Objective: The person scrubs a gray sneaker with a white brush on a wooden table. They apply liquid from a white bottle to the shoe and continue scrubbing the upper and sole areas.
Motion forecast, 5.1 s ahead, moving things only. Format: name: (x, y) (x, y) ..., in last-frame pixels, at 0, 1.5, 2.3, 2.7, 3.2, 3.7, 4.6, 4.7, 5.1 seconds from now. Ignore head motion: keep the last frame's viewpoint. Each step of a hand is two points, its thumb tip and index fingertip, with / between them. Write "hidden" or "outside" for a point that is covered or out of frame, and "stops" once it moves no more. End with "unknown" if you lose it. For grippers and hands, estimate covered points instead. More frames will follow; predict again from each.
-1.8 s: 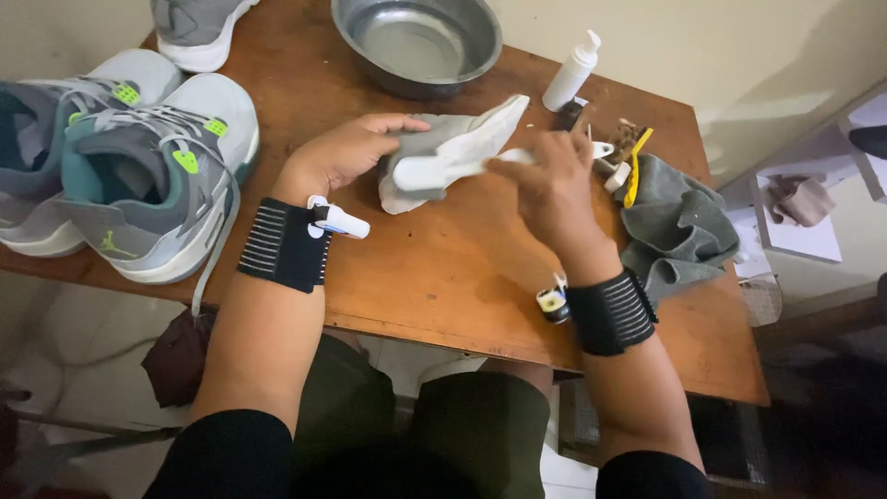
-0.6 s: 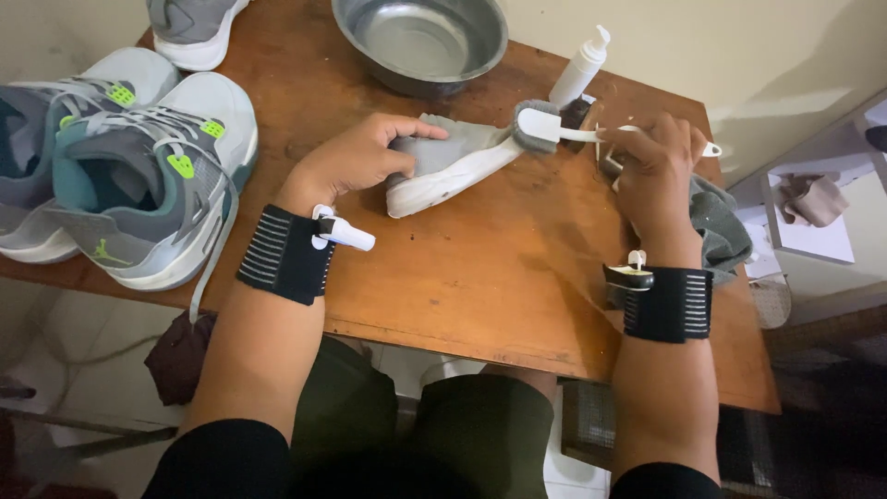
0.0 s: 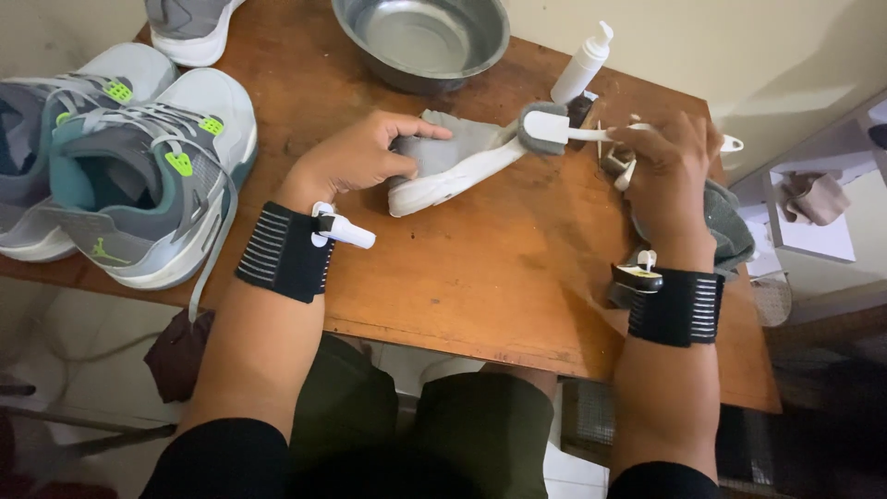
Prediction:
white long-handled brush: (603, 136) (614, 133) (607, 135) (582, 142) (589, 143) (619, 136) (567, 150) (532, 164) (515, 163)
right hand: (623, 147)/(615, 143) (642, 138)/(624, 137) (628, 140)/(615, 136) (605, 153)/(594, 146) (605, 161)/(596, 145) (637, 148)/(629, 136) (606, 151)/(578, 157) (565, 159)/(541, 167) (550, 163)/(522, 168)

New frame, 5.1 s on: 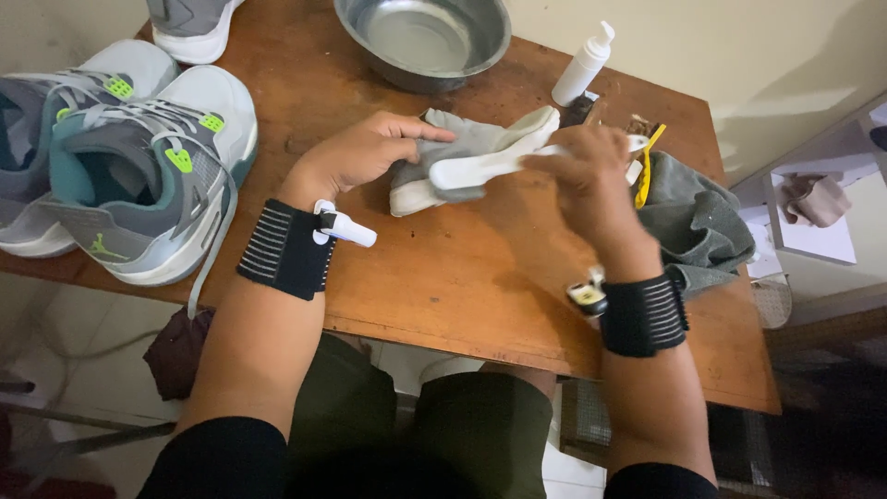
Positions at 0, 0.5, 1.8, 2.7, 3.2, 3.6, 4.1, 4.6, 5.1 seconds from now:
white long-handled brush: (518, 162) (485, 177) (618, 138) (575, 219) (562, 210) stops
white pump bottle: (582, 67) (582, 67) (582, 67) (582, 67) (582, 67) (582, 67) (579, 69) (597, 49) (607, 59)
right hand: (554, 163)/(526, 167) (524, 174)/(497, 187) (646, 137)/(626, 141) (582, 206)/(571, 207) (598, 198)/(583, 192) (626, 73)/(632, 72) (569, 57)/(600, 47) (596, 28)/(636, 10) (610, 29)/outside

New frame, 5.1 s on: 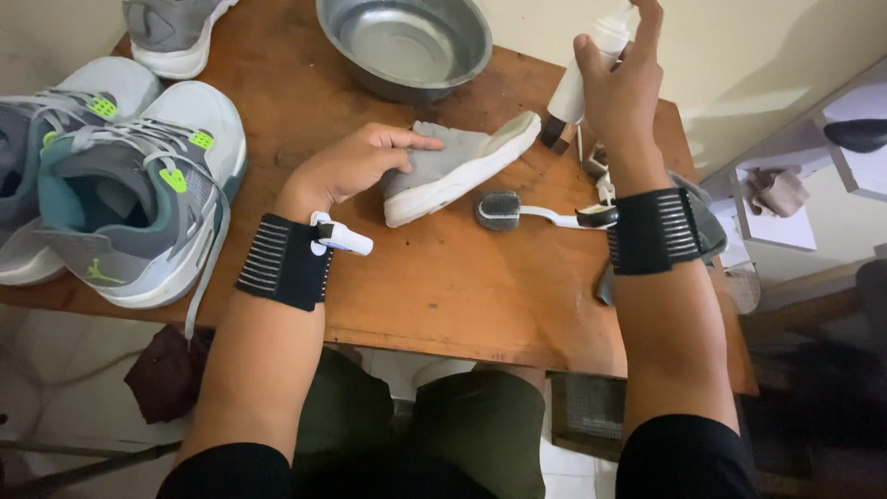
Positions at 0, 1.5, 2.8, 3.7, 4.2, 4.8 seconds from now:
gray sneaker with white sole: (453, 166) (430, 167) (453, 166) stops
white pump bottle: (586, 69) (466, 189) (591, 71) (550, 80) stops
right hand: (587, 40)/(624, 4) (453, 201)/(455, 147) (589, 51)/(635, 22) (535, 74)/(579, 51) (578, 45)/(623, 31) (552, 239)/(550, 218)

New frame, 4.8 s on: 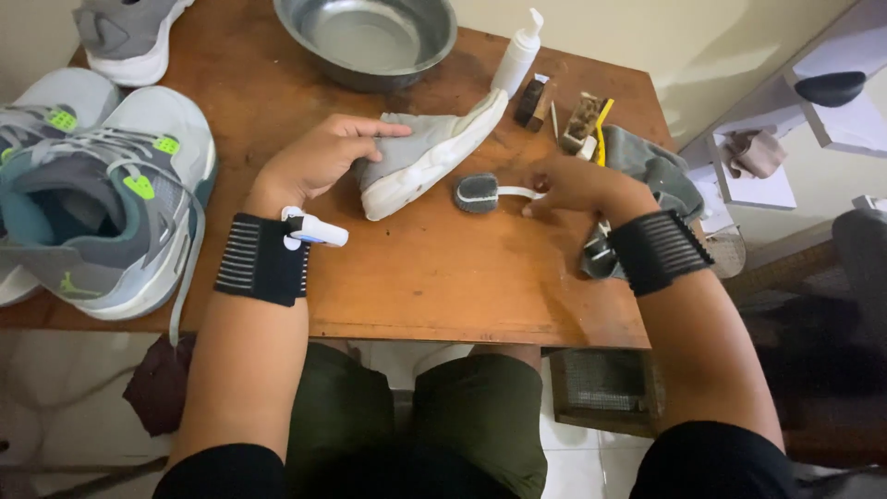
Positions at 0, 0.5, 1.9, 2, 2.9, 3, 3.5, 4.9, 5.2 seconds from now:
white long-handled brush: (528, 193) (544, 183) (501, 155) (496, 152) (533, 129) (523, 135) (512, 137) (490, 146) (441, 166)
right hand: (531, 216)/(528, 196) (569, 204)/(557, 195) (532, 155)/(522, 159) (526, 150)/(514, 156) (563, 130)/(544, 139) (553, 132)/(536, 143) (549, 135)/(533, 145) (537, 136)/(517, 149) (493, 157)/(466, 174)

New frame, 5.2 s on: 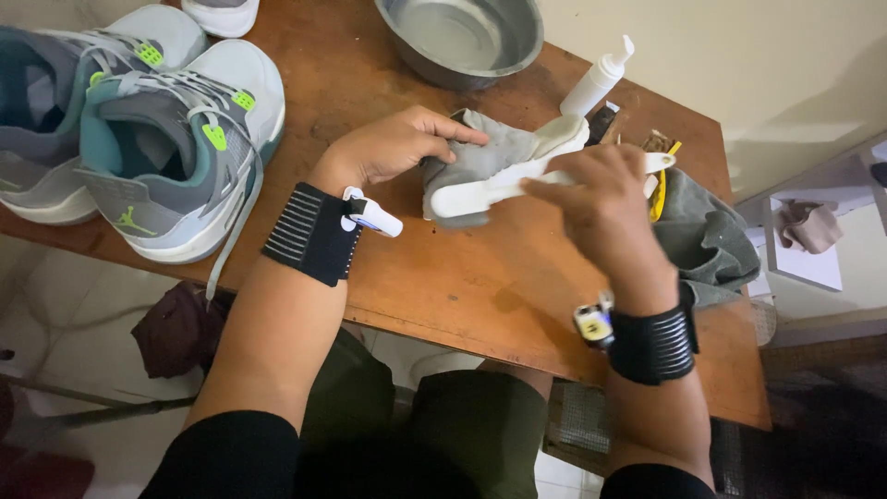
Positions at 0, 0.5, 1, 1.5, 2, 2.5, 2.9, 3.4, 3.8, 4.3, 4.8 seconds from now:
gray sneaker with white sole: (492, 157) (485, 158) (495, 156) (495, 157) (494, 155) (497, 153) (498, 156) (499, 155) (496, 150) (493, 136) (484, 138)
white long-handled brush: (529, 183) (578, 183) (538, 184) (512, 191) (545, 184) (564, 180) (540, 196) (529, 192) (514, 187) (546, 166) (552, 159)
left hand: (448, 158)/(486, 136) (448, 158)/(487, 138) (449, 158)/(485, 135) (450, 161)/(489, 140) (449, 161)/(487, 140) (453, 165)/(490, 142) (452, 163)/(486, 141) (460, 170)/(478, 149) (455, 166)/(464, 155) (451, 135)/(463, 134) (444, 132)/(464, 126)
right hand: (564, 181)/(533, 192) (613, 183)/(586, 190) (578, 186)/(536, 191) (558, 189)/(511, 199) (590, 182)/(550, 192) (611, 175)/(571, 189) (583, 188)/(547, 205) (578, 190)/(530, 199) (564, 187)/(510, 187) (595, 166)/(547, 170) (597, 156)/(551, 164)

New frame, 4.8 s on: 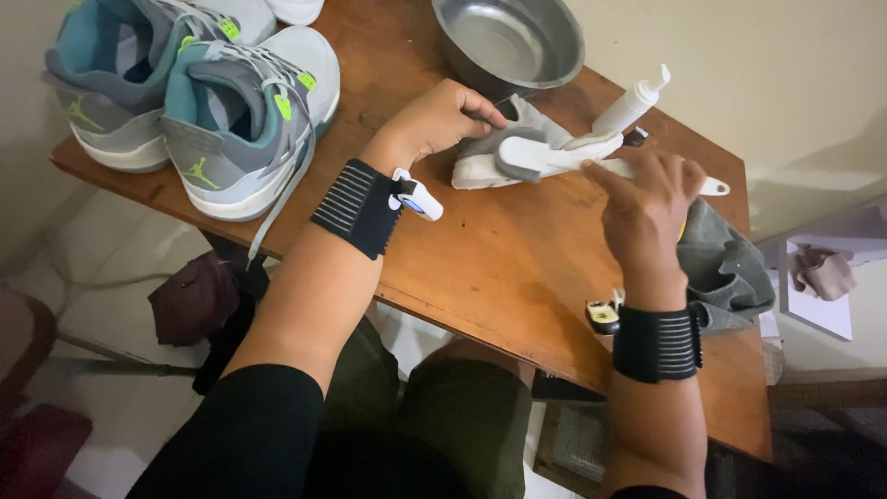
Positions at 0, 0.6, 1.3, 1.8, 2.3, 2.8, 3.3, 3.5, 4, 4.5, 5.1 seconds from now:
white long-handled brush: (588, 165) (589, 169) (591, 169) (595, 170) (539, 177) (560, 174) (616, 176) (572, 175) (617, 177) (605, 176) (622, 182)
right hand: (630, 166)/(586, 170) (642, 178)/(590, 175) (634, 174)/(590, 174) (642, 187)/(595, 174) (579, 175)/(534, 179) (609, 184)/(562, 173) (654, 178)/(617, 177) (612, 177)/(576, 177) (660, 181)/(618, 182) (650, 192)/(607, 179) (663, 192)/(623, 185)

